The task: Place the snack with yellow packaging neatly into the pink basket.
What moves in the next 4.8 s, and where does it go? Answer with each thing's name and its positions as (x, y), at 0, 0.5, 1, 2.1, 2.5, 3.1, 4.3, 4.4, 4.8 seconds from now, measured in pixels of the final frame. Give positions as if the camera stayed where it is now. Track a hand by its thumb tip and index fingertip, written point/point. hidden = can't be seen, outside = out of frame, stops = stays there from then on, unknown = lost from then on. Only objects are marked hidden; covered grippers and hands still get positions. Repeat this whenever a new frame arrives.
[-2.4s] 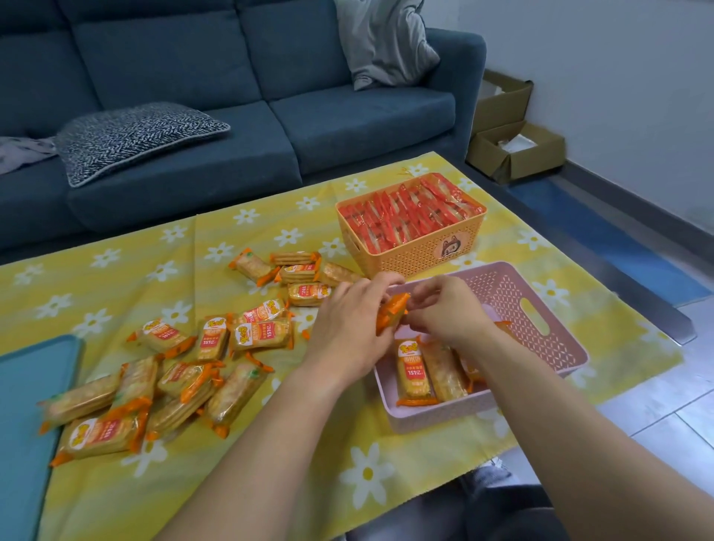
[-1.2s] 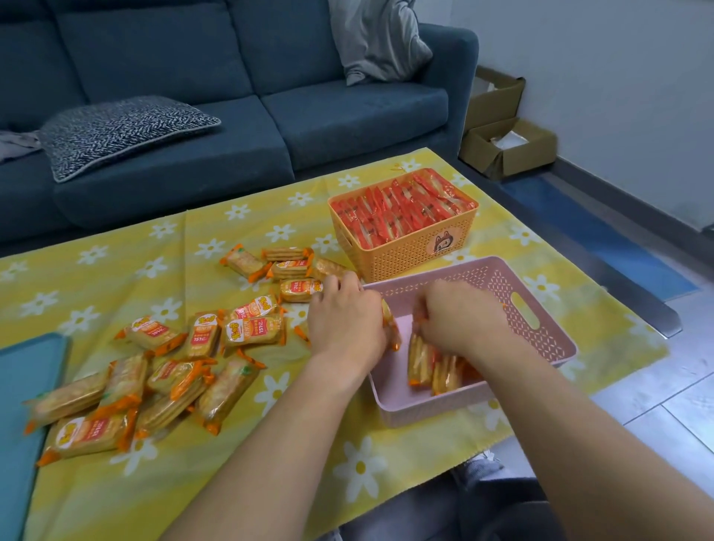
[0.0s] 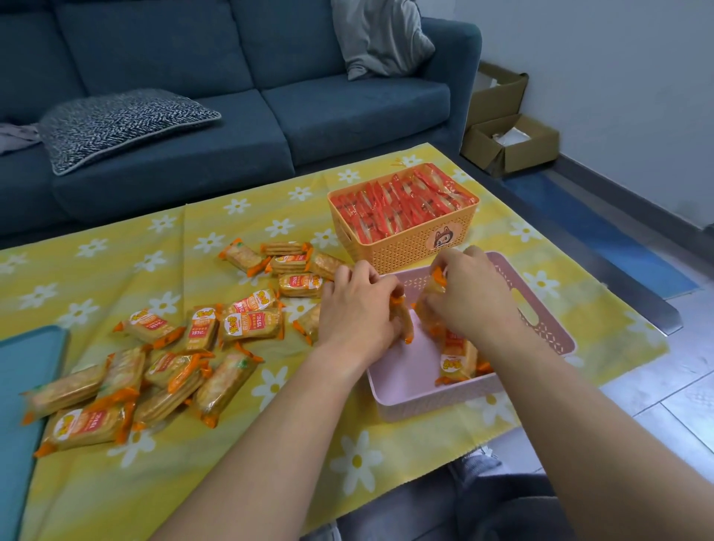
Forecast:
yellow snack packet: (433, 297) (419, 314) (424, 319) (418, 308) hidden hidden hidden hidden hidden
yellow snack packet: (455, 359) (455, 359) (456, 369) (443, 303) (440, 302) (450, 289) (447, 313) (446, 313) hidden
yellow snack packet: hidden (456, 347) (456, 347) (456, 347) (456, 347) (478, 342) (471, 289) (471, 286) (450, 303)
left hand: (402, 312)/(398, 284) (415, 310)/(416, 285) (412, 306)/(415, 286) (432, 303)/(422, 272) (432, 306)/(438, 280) (419, 281)/(425, 268) (418, 303)/(431, 286) (422, 302)/(429, 285) (451, 313)/(451, 266)
right hand: (432, 290)/(434, 271) (451, 287)/(440, 283) (432, 341)/(439, 317) (452, 285)/(429, 273) (453, 301)/(442, 298) (463, 309)/(479, 308) (458, 279)/(475, 272) (450, 274)/(469, 280) (473, 309)/(459, 308)

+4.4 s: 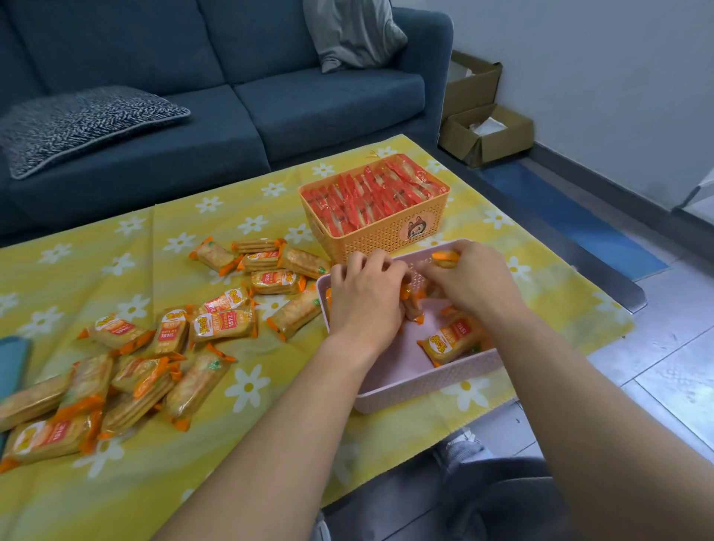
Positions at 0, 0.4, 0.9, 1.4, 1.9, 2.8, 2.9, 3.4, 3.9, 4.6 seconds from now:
yellow snack packet: (411, 301) hidden hidden hidden hidden hidden hidden hidden (380, 304) (380, 304)
yellow snack packet: (440, 274) (420, 292) (425, 294) hidden hidden hidden hidden hidden (407, 293) (407, 293)
yellow snack packet: (451, 340) (451, 340) (442, 321) (444, 298) (445, 290) (444, 289) (443, 290) (439, 287) (435, 284) hidden
yellow snack packet: hidden (484, 331) (484, 331) (484, 331) (474, 327) (468, 263) (454, 272) (425, 299) (457, 277) (457, 277)
bunch of yellow snack packets: (165, 380) (165, 380) (165, 380) (165, 380) (165, 380) (165, 380) (165, 380) (165, 380) (202, 368) (178, 392)
left hand: (393, 292)/(400, 275) (422, 302)/(421, 255) (420, 287)/(425, 266) (435, 297)/(433, 262) (435, 284)/(445, 254) (424, 275)/(433, 262) (424, 280)/(438, 263) (407, 272)/(409, 258) (215, 345)/(225, 295) (161, 366)/(143, 354)
right hand: (419, 263)/(439, 268) (444, 297)/(430, 296) (438, 329)/(466, 325) (436, 262)/(454, 272) (478, 283)/(471, 292) (460, 273)/(477, 253) (458, 279)/(462, 269) (425, 253)/(430, 224) (272, 326)/(257, 296) (181, 349)/(220, 356)

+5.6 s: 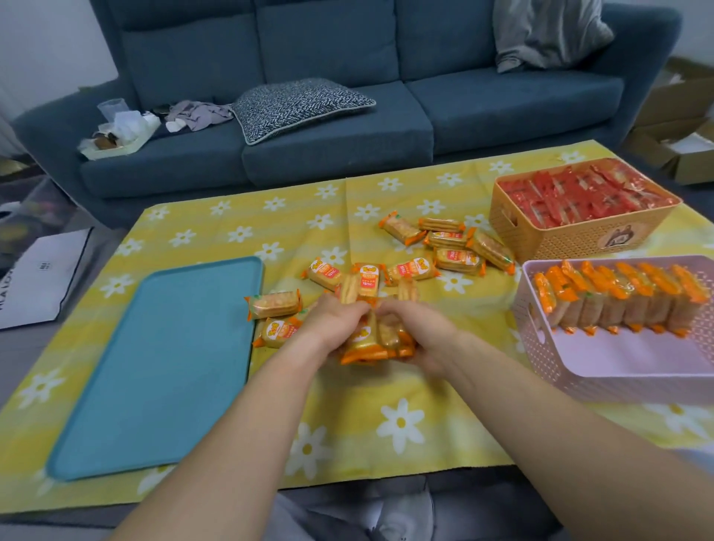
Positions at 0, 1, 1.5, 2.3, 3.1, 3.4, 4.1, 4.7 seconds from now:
bunch of yellow snack packets: (375, 327) (652, 339) (605, 337) (584, 331) (589, 320) (576, 313) (593, 324) (600, 339)
left hand: (371, 303)/(362, 313) (588, 271)/(599, 276) (562, 270)/(580, 271) (586, 300)/(581, 272) (564, 330)/(582, 279) (583, 339)/(588, 273) (552, 317)/(570, 288) (590, 331)/(597, 291)
right hand: (370, 313)/(373, 310) outside/(710, 241) (626, 321)/(634, 317) (585, 348)/(572, 344) (597, 341)/(588, 313) (583, 327)/(567, 289) (609, 319)/(611, 311) (625, 304)/(608, 312)

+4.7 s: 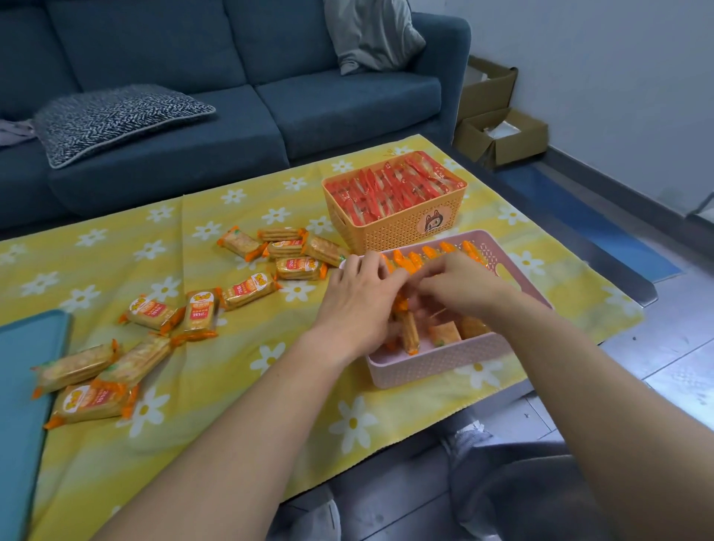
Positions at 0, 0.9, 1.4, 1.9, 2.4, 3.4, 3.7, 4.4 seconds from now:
bunch of yellow snack packets: (408, 323) (419, 313) (426, 314) (435, 310) (434, 307) (409, 298) stops
bunch of yellow snack packets: (283, 250) (283, 250) (283, 250) (283, 250) (283, 250) (283, 250) (280, 251) (270, 256)
left hand: (401, 318)/(400, 279) (420, 319)/(406, 277) (404, 302)/(416, 285) (433, 308)/(418, 290) (419, 307)/(432, 272) (255, 292)/(256, 282) (253, 291)/(260, 260) (215, 303)/(194, 288)
right hand: (423, 287)/(413, 296) (427, 322)/(439, 311) (490, 304)/(485, 300) (447, 321)/(468, 305) (450, 319)/(457, 316) (308, 277)/(295, 262) (300, 270)/(314, 236) (292, 300)/(289, 261)

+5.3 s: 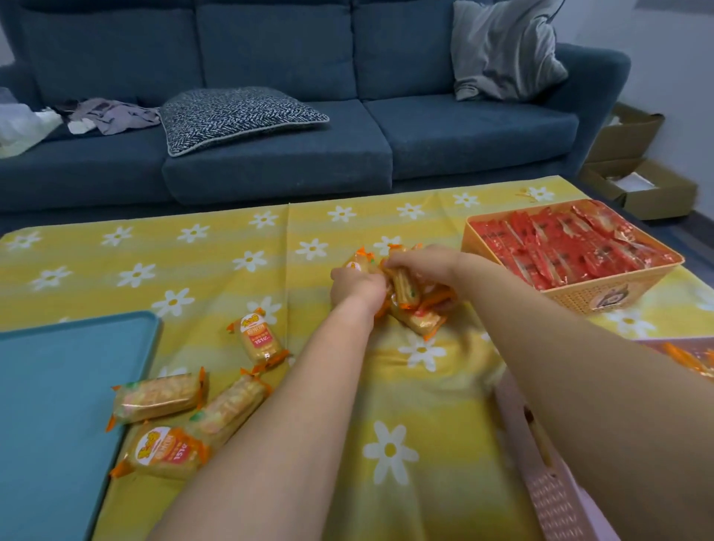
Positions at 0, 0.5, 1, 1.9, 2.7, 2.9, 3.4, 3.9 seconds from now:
bunch of yellow snack packets: (402, 292) (386, 316) outside outside outside outside outside outside
left hand: (385, 276)/(359, 274) (378, 299)/(374, 292) outside/(635, 274) outside/(706, 370) (628, 370)/(680, 352) (626, 363)/(660, 349) (633, 510)/(636, 483) (610, 485)/(591, 457)
right hand: (382, 263)/(403, 277) (354, 280)/(369, 298) outside/(701, 313) outside outside outside outside outside

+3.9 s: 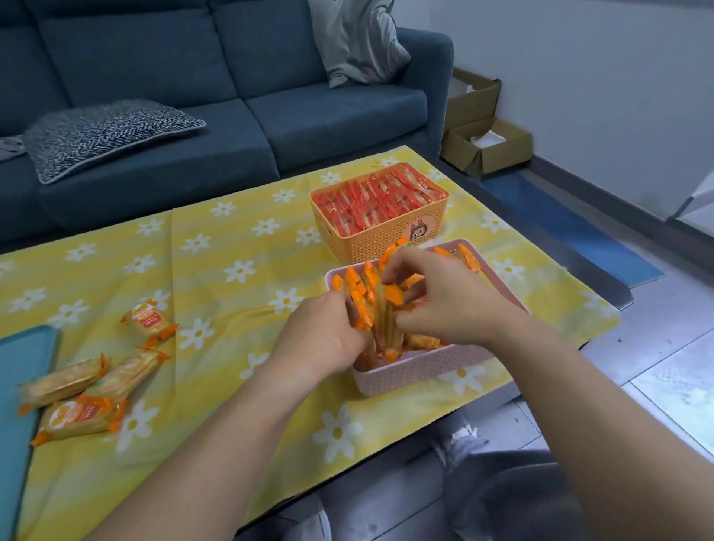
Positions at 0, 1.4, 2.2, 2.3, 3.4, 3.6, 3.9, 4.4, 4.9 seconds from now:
bunch of yellow snack packets: (411, 318) (409, 312) (430, 310) (429, 312) (443, 310) (437, 309) (449, 311) (447, 309) (455, 315)
left hand: (364, 337)/(355, 325) (400, 314)/(397, 303) (400, 330)/(414, 333) (403, 325)/(412, 319) (421, 321)/(423, 319) (428, 316)/(441, 292) (454, 321)/(440, 324) (447, 331)/(435, 282) (437, 281)/(449, 283)
right hand: (398, 317)/(384, 283) (425, 323)/(404, 326) (443, 306)/(464, 307) (431, 312)/(459, 314) (441, 329)/(470, 307) (432, 336)/(463, 330) (473, 302)/(471, 315) (481, 295)/(470, 291) (490, 300)/(478, 304)

